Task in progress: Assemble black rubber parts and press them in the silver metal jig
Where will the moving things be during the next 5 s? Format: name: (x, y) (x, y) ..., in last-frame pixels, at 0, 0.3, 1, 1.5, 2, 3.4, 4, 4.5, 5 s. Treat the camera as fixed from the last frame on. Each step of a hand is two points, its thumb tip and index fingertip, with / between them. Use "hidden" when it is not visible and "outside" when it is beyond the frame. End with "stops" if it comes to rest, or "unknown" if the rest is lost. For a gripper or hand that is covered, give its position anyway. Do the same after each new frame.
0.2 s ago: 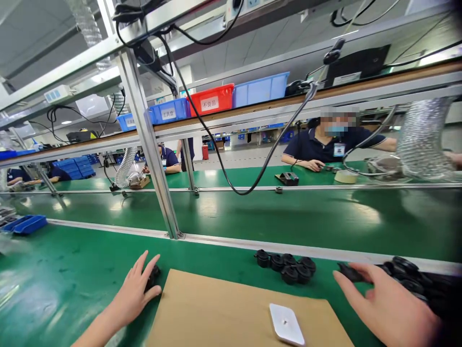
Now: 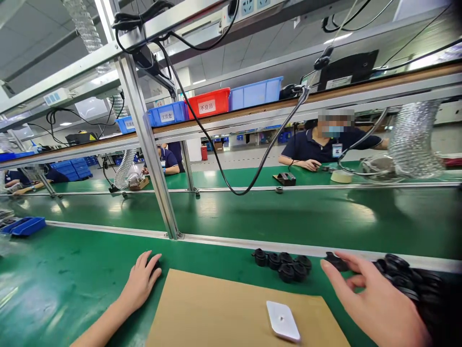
black round cap: hidden hidden hidden (225, 263) (251, 294) (242, 289) (242, 290) (246, 298) (245, 291)
black rubber part with stem: (336, 261) (336, 259) (305, 265) (286, 272) (278, 280) (260, 295) (260, 297) (266, 308) (265, 299)
left hand: (157, 269)/(161, 257) (182, 255)/(181, 244) (224, 264)/(222, 245) (229, 270)/(231, 265) (262, 311)/(264, 288) (258, 305)/(259, 290) (259, 308)/(260, 292) (264, 319)/(267, 301) (258, 305)/(261, 286)
right hand: (323, 264)/(331, 255) (325, 259)/(330, 253) (311, 262)/(303, 259) (292, 271)/(283, 261) (279, 278)/(275, 273) (270, 308)/(262, 296) (274, 312)/(260, 296) (269, 303)/(272, 313) (273, 309)/(261, 293)

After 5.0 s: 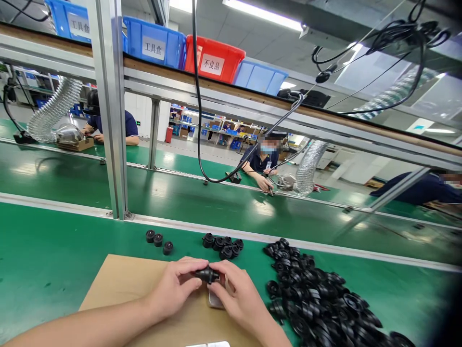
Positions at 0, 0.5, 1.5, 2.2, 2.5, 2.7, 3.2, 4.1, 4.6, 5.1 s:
black round cap: (200, 274) (206, 261) hidden hidden hidden hidden hidden hidden hidden hidden
black rubber part with stem: (210, 276) (216, 263) hidden hidden hidden hidden hidden hidden hidden hidden
black round cap: (168, 248) (168, 248) hidden (193, 277) (195, 271) (196, 270) (196, 273) stops
black rubber part with stem: hidden hidden hidden (259, 275) (249, 253) (232, 260) (210, 273) (207, 277) (205, 280) (208, 277)
left hand: (204, 281)/(209, 264) (192, 274)/(201, 253) (157, 253)/(171, 249) (195, 285)/(197, 279) (199, 279)/(199, 270) (200, 280)/(204, 266) (200, 285)/(205, 269) (200, 284)/(209, 269) stops
right hand: (214, 283)/(208, 270) (213, 268)/(212, 258) (279, 277)/(279, 288) (255, 273)/(258, 273) (251, 248)/(243, 245) (239, 255)/(226, 249) (213, 281)/(209, 269) (208, 281)/(203, 272) (218, 288)/(203, 276) (212, 285)/(208, 271)

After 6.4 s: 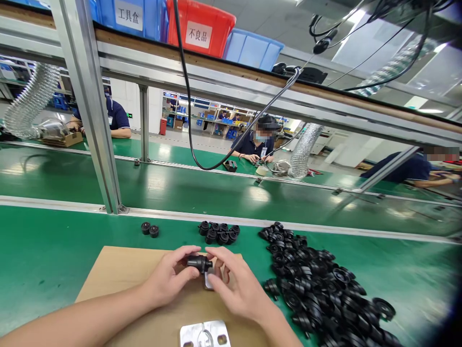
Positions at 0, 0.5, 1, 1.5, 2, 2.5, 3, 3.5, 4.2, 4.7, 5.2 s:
black round cap: (193, 262) (197, 257) (239, 241) (243, 242) (239, 241) stops
black rubber part with stem: (204, 264) (206, 258) (241, 239) (245, 238) (241, 236) stops
black round cap: (154, 230) (154, 230) (154, 230) (159, 233) (165, 236) (171, 239) (198, 258) (199, 260) (193, 259) stops
black rubber part with stem: hidden hidden hidden hidden (272, 283) (252, 249) (238, 233) (217, 252) (205, 261) (203, 262) (202, 265)
left hand: (197, 273)/(202, 253) (192, 260)/(198, 245) (179, 253)/(193, 235) (146, 240)/(164, 227) (147, 235)/(160, 233) (166, 242)/(172, 237) (203, 268)/(191, 259) (201, 267)/(201, 256) (198, 268)/(198, 255) (197, 267)/(200, 254) (198, 271)/(201, 256)
right hand: (213, 272)/(203, 255) (205, 264)/(203, 255) (234, 240)/(238, 240) (243, 237)/(245, 237) (285, 294)/(265, 275) (248, 253)/(252, 251) (245, 233)/(237, 225) (218, 251)/(213, 248) (210, 267)/(202, 253) (209, 268)/(200, 255) (213, 271)/(198, 261)

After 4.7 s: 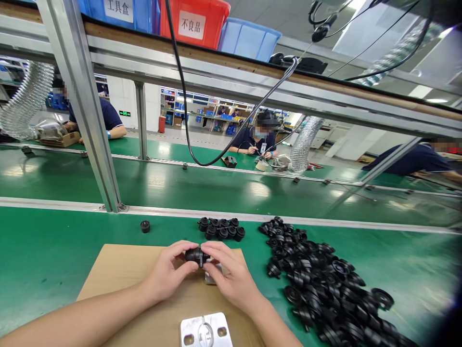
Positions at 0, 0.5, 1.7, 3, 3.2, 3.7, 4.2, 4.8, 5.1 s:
black round cap: (192, 255) (192, 258) (191, 259) (193, 263) (193, 263) (191, 265) (193, 263) (192, 259) (194, 258)
black rubber part with stem: (203, 257) (202, 261) (202, 260) (204, 264) (203, 265) (201, 267) (203, 262) stops
left hand: (196, 263)/(200, 250) (197, 267)/(201, 252) (198, 269)/(201, 254) (198, 270)/(202, 255) (199, 272)/(203, 256) (199, 273)/(201, 258) (200, 270)/(202, 257) stops
right hand: (208, 263)/(200, 250) (212, 266)/(198, 256) (211, 265)/(202, 260) (206, 272)/(199, 255) (210, 267)/(200, 255) (210, 267)/(198, 257) (207, 263)/(207, 259) (217, 268)/(206, 250) (206, 264)/(201, 255)

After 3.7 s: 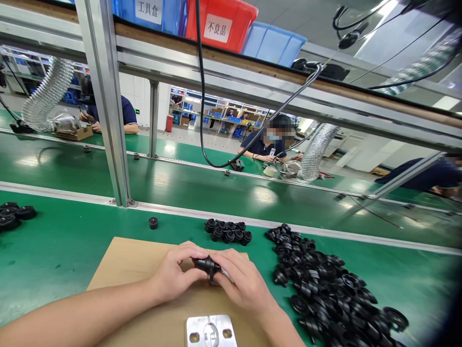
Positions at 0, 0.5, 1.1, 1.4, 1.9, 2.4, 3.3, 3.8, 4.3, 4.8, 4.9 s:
black round cap: (200, 264) (202, 262) (201, 259) (202, 258) (206, 253) (263, 234) (254, 238) stops
black rubber part with stem: (211, 267) (212, 263) (211, 260) (212, 260) (216, 257) (266, 232) (257, 234) stops
black round cap: (153, 223) (153, 223) (153, 223) (153, 223) (153, 223) (153, 223) (170, 228) (179, 232) (202, 256) stops
black rubber part with stem: hidden hidden hidden hidden hidden hidden hidden (265, 258) (249, 246) (215, 259) (214, 257)
left hand: (207, 273)/(210, 258) (208, 270)/(211, 258) (206, 270)/(207, 253) (204, 269)/(208, 252) (200, 255)/(201, 236) (195, 260)/(203, 239) (167, 229)/(173, 221) (186, 236)/(183, 231) (206, 263)/(206, 247) (209, 268)/(208, 254) (208, 268)/(209, 254)
right hand: (219, 268)/(208, 257) (216, 263)/(215, 259) (226, 270)/(215, 251) (214, 265)/(210, 256) (217, 261)/(213, 252) (262, 233)/(261, 232) (282, 262)/(291, 272) (263, 258)/(269, 260) (246, 249)/(248, 243) (217, 269)/(210, 250) (215, 268)/(209, 250)

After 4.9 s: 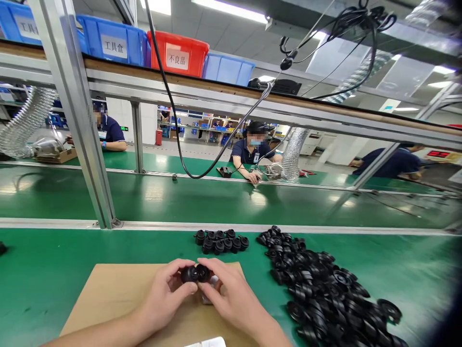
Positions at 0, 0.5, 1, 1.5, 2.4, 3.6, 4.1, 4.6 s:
black rubber part with stem: (202, 273) (202, 276) (200, 276) (198, 277) (200, 279) (198, 282) (198, 279) (200, 276)
right hand: (204, 286)/(196, 266) (202, 287)/(194, 270) (204, 286)/(193, 267) (205, 284)/(192, 269) (199, 286)/(196, 279) (210, 288)/(195, 275) (204, 294)/(196, 271) (211, 280)/(201, 271)

